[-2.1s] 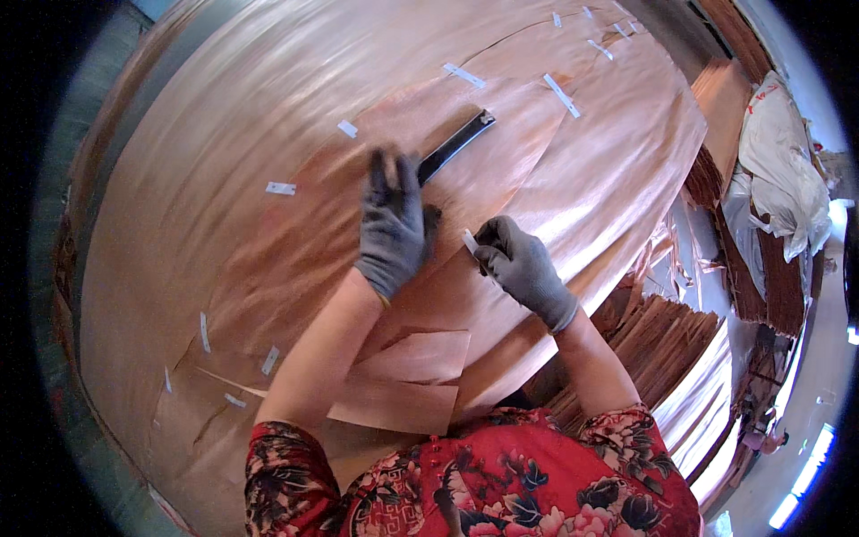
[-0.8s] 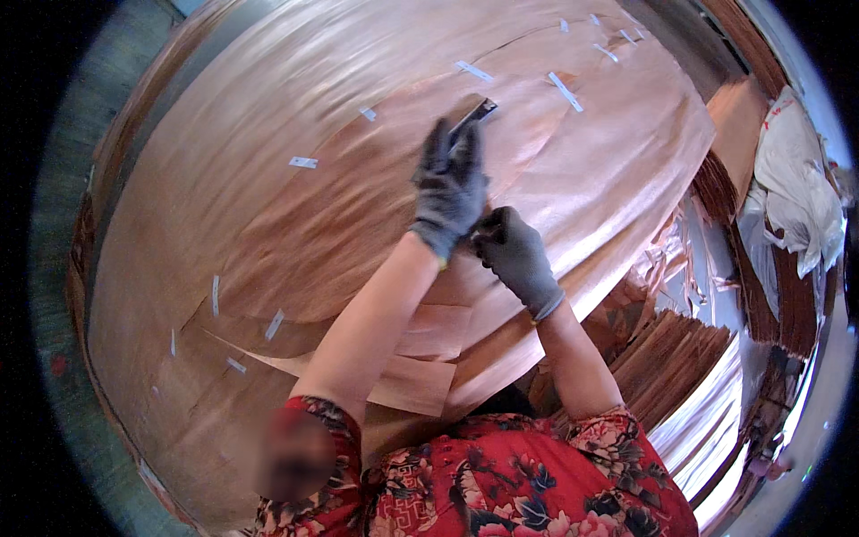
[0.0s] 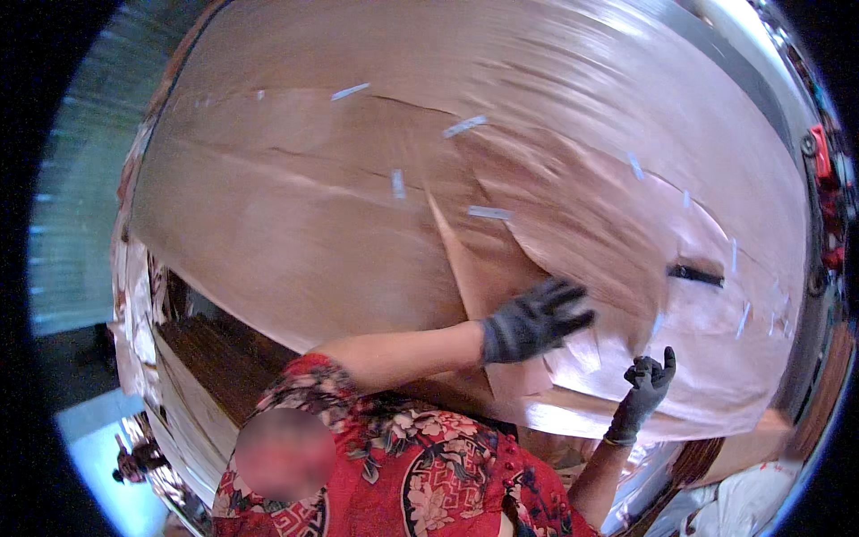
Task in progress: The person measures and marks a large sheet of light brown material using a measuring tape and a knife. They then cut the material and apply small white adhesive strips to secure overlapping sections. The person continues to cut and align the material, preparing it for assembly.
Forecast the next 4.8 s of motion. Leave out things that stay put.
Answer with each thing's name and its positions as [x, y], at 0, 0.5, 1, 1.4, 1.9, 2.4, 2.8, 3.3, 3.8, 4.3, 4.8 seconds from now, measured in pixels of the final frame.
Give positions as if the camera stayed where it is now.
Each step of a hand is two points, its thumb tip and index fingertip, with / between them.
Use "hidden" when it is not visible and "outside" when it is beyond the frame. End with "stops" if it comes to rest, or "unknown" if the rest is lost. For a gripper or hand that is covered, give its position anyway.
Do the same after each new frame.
black utility knife: [695, 275] [695, 275] [695, 275] [695, 275] [695, 275] [678, 259] [693, 289] [439, 281] [297, 201] [246, 191] [258, 192]
white adhesive strip: hidden [626, 305] [573, 287] [564, 272] [565, 265] [566, 257] stops
tapered veneer offcuts: [476, 302] [476, 302] [497, 341] [454, 341] [425, 329] [299, 408] [357, 479] [342, 465] [290, 439] hidden hidden
left hand: [562, 344]/[588, 316] [455, 340]/[460, 311] [453, 317]/[487, 310] [402, 320]/[429, 314] [360, 311]/[356, 287] [284, 396]/[268, 382] [359, 494]/[347, 488] [352, 486]/[345, 480] [297, 445]/[290, 438] [204, 371]/[198, 363] [164, 307]/[159, 298]
right hand: [644, 361]/[667, 346] [628, 311]/[646, 289] [580, 291]/[604, 265] [570, 277]/[621, 256] [528, 256]/[560, 216] [691, 271]/[695, 268] [697, 302]/[703, 294] [447, 296]/[452, 289] [303, 212]/[309, 204] [253, 198]/[255, 186] [262, 200]/[264, 191]

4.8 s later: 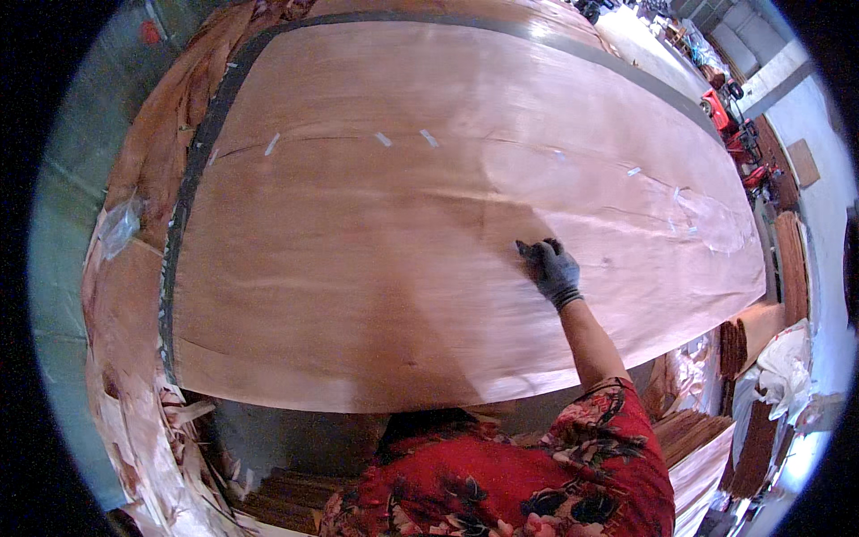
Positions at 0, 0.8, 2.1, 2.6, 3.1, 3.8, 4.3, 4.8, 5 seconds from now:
black utility knife: [528, 251] [335, 277] [537, 140] [530, 136] [422, 117] [387, 197] [364, 469] outside outside
left hand: [270, 483]/[250, 475] [207, 468]/[191, 457] [245, 265]/[238, 239] [239, 254]/[237, 237] [237, 266]/[231, 237] [247, 264]/[237, 231] [264, 222]/[260, 199] [248, 294]/[252, 267] [219, 309]/[221, 282]
right hand: [531, 259]/[537, 249] [356, 291]/[357, 279] [533, 152]/[548, 151] [525, 145]/[544, 150] [433, 138]/[446, 125] [396, 222]/[412, 202] [361, 468]/[369, 465] outside [305, 534]/outside

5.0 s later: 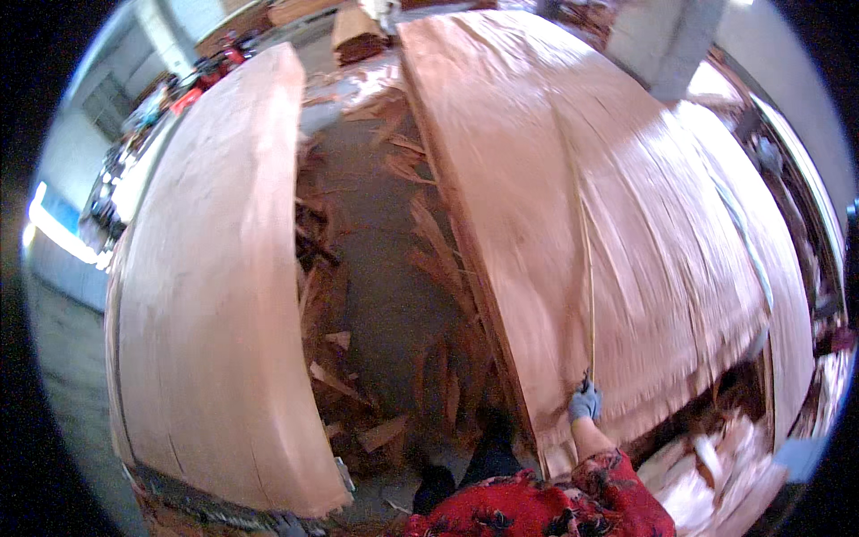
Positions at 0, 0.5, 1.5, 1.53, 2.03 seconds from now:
black utility knife: [585, 384] [588, 380] [216, 326] [210, 328] [350, 479]
long thin bamboo stick: [581, 222] [564, 235] [218, 351] [213, 356] [244, 352]
left hand: [291, 490]/[274, 488] outside outside outside outside/[214, 535]
right hand: [580, 390]/[584, 382] [574, 387]/[581, 373] [218, 351]/[219, 325] [217, 358]/[218, 330] [342, 479]/[347, 466]

